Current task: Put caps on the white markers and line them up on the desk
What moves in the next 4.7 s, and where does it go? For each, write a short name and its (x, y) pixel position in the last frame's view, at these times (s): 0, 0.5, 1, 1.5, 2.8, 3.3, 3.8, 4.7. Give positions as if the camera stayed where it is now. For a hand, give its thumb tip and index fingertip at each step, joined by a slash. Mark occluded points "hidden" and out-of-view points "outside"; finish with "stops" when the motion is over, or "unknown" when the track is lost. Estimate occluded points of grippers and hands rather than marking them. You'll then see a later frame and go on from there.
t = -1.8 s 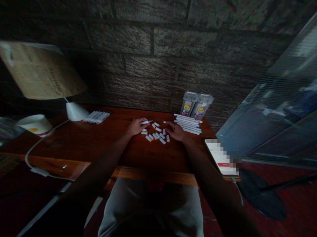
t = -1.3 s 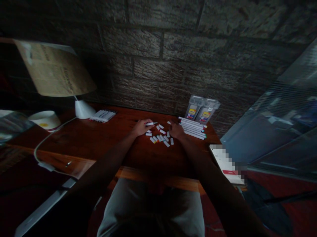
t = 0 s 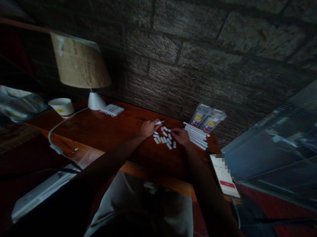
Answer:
white marker: (158, 123) (157, 122) (160, 120) (167, 118) (157, 118) stops
left hand: (161, 125)/(160, 123) (161, 125)/(163, 123) (167, 128)/(170, 127) (167, 127)/(169, 122) (160, 120)/(159, 125) stops
right hand: (172, 132)/(170, 132) (171, 132)/(169, 131) (168, 129)/(166, 126) (172, 125)/(169, 124) (173, 131)/(171, 131) (168, 133)/(166, 132) (167, 132)/(165, 132) (170, 128)/(168, 127)

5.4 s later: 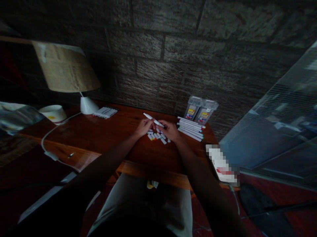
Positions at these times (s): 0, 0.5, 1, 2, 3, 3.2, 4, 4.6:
white marker: (152, 119) (155, 117) (166, 120) (162, 121) (161, 121) (163, 119) (166, 119) (167, 118)
left hand: (155, 118)/(154, 127) (155, 119)/(156, 125) (148, 119)/(146, 121) stops
right hand: (157, 126)/(156, 122) (159, 123)/(157, 123) (168, 122)/(166, 122) (163, 121)/(161, 123) (162, 121)/(163, 127) (164, 120)/(164, 125) (164, 121)/(163, 122) (167, 119)/(166, 120)

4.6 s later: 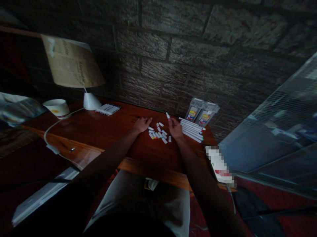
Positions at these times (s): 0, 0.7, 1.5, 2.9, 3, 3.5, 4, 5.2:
white marker: (169, 118) (165, 120) (164, 119) (163, 119) (163, 120) (163, 120) (162, 120) (165, 119)
left hand: (152, 118)/(150, 119) (152, 119)/(150, 120) (152, 120)/(150, 120) (152, 121)/(151, 122) (152, 121)/(151, 122) (152, 121)/(151, 121) (152, 121)/(151, 122) (156, 125)/(155, 126)
right hand: (169, 119)/(167, 120) (165, 120)/(165, 126) (164, 120)/(164, 125) (164, 120)/(163, 126) (164, 120)/(163, 126) (164, 121)/(163, 126) (163, 121)/(164, 127) (165, 119)/(163, 120)

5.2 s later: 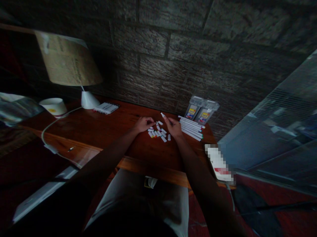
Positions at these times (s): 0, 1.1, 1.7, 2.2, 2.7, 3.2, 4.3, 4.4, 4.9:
white marker: (164, 117) (162, 119) (161, 119) (161, 119) (161, 119) (161, 121) (160, 123) stops
white marker cap: (151, 130) (151, 130) (153, 126) (154, 123) (155, 122) (152, 117) (156, 120) (156, 121) (153, 120)
left hand: (155, 123)/(154, 124) (155, 123)/(155, 124) (153, 130)/(157, 126) (155, 126)/(157, 123) (156, 124)/(157, 123) (153, 119)/(155, 116) (156, 119)/(157, 119) (157, 120)/(157, 120) (158, 122)/(157, 123)
right hand: (165, 117)/(163, 119) (162, 119)/(162, 125) (162, 119)/(163, 126) (162, 120)/(162, 125) (162, 120)/(163, 126) (161, 121)/(161, 126) (160, 123)/(160, 122) (160, 123)/(160, 123) (162, 120)/(162, 122)

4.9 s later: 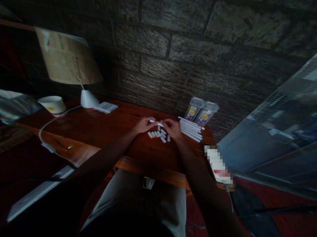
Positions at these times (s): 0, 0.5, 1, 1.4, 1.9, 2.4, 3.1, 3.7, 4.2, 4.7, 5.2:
right hand: (162, 121)/(162, 123) (167, 117)/(164, 121) (168, 117)/(169, 118) (166, 118)/(167, 118) (166, 117)/(165, 122) (164, 118)/(165, 121) (162, 121)/(164, 121) (164, 119)/(163, 125) (163, 121)/(162, 123) (164, 119)/(164, 120) (170, 116)/(165, 120)

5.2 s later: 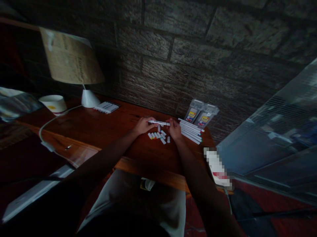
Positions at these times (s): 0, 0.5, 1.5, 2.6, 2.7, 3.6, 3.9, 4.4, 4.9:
white marker cap: (168, 124) hidden hidden (175, 120) (177, 119) (170, 120) (168, 120) (168, 121) (165, 120)
left hand: (158, 125)/(156, 122) (157, 124)/(156, 121) (157, 123)/(156, 122) (157, 122)/(156, 122) (156, 122)/(156, 122) (156, 120)/(156, 113) (157, 122)/(158, 119) (155, 120)/(155, 118) (154, 120)/(157, 118)
right hand: (170, 117)/(165, 121) (169, 119)/(167, 120) (167, 119)/(166, 117) (169, 120)/(171, 118) (172, 119)/(174, 118) (164, 122)/(167, 119) (166, 120)/(166, 117) (165, 121)/(167, 117) (163, 122)/(165, 119)

